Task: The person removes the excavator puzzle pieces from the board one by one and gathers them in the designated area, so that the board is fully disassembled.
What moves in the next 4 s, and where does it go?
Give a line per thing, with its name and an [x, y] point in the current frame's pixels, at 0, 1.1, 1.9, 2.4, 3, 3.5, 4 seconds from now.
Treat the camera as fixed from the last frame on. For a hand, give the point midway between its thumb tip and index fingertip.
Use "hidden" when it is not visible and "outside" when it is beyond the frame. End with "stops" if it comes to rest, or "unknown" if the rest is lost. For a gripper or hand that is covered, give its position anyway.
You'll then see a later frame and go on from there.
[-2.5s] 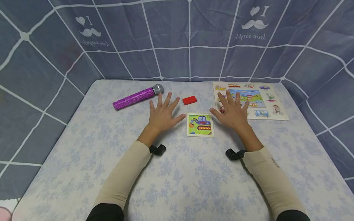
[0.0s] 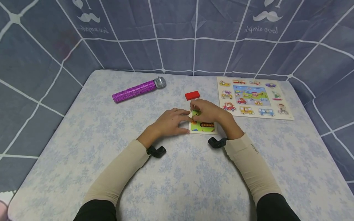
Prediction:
green corner puzzle piece with excavator arm: [195, 114] [197, 115] [223, 119] [229, 123] stops
right hand: [192, 115] [192, 117] [222, 119] [228, 124] [228, 124] [226, 117] [196, 114]

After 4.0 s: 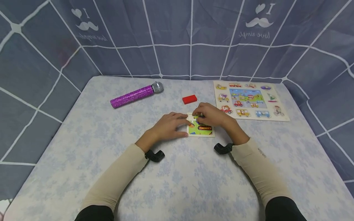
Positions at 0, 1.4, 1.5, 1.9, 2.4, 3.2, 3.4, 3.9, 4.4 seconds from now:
puzzle piece with blue cab window: hidden [200, 117] [200, 115] [224, 110] [237, 125] [237, 126] [237, 126] hidden hidden
right hand: [193, 118] [199, 115] [201, 113] [225, 110] [239, 124] [237, 126] [237, 125] [221, 120] [203, 122]

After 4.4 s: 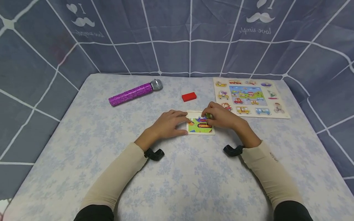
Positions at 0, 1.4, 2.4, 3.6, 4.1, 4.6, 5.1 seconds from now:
green corner puzzle piece with purple edge: [209, 115] [208, 116] [208, 115] [208, 114] [238, 112] [251, 124] [250, 124]
right hand: [203, 119] [203, 121] [205, 116] [205, 115] [236, 113] [250, 124] [249, 124]

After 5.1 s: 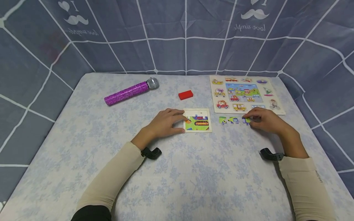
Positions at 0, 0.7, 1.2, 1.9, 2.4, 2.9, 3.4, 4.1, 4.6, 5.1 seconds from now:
green puzzle piece with orange bucket: [190, 121] [190, 121] [190, 121] [190, 121] [190, 120] [190, 120] [190, 120] [191, 116] [219, 117] [224, 131]
right hand: [245, 121] [245, 119] [235, 111] [187, 121] [187, 120] [188, 119] [189, 118] [191, 116] [220, 116] [225, 132]

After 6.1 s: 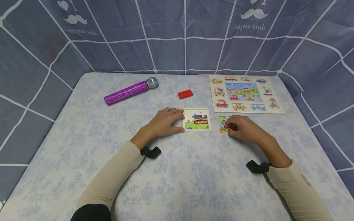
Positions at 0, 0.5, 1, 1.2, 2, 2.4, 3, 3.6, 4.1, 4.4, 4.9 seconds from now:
right hand: [226, 130] [221, 126] [195, 119] [195, 119] [194, 119] [196, 117] [196, 117] [197, 115] [197, 116] [196, 115] [199, 111]

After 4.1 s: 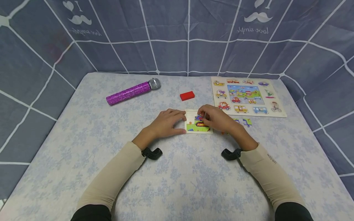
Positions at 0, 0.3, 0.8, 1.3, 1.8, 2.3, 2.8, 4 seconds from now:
purple and red center puzzle piece: [199, 120] [199, 119] [202, 115] [234, 124] [236, 132] stops
right hand: [199, 118] [198, 117] [201, 113] [235, 123] [237, 132] stops

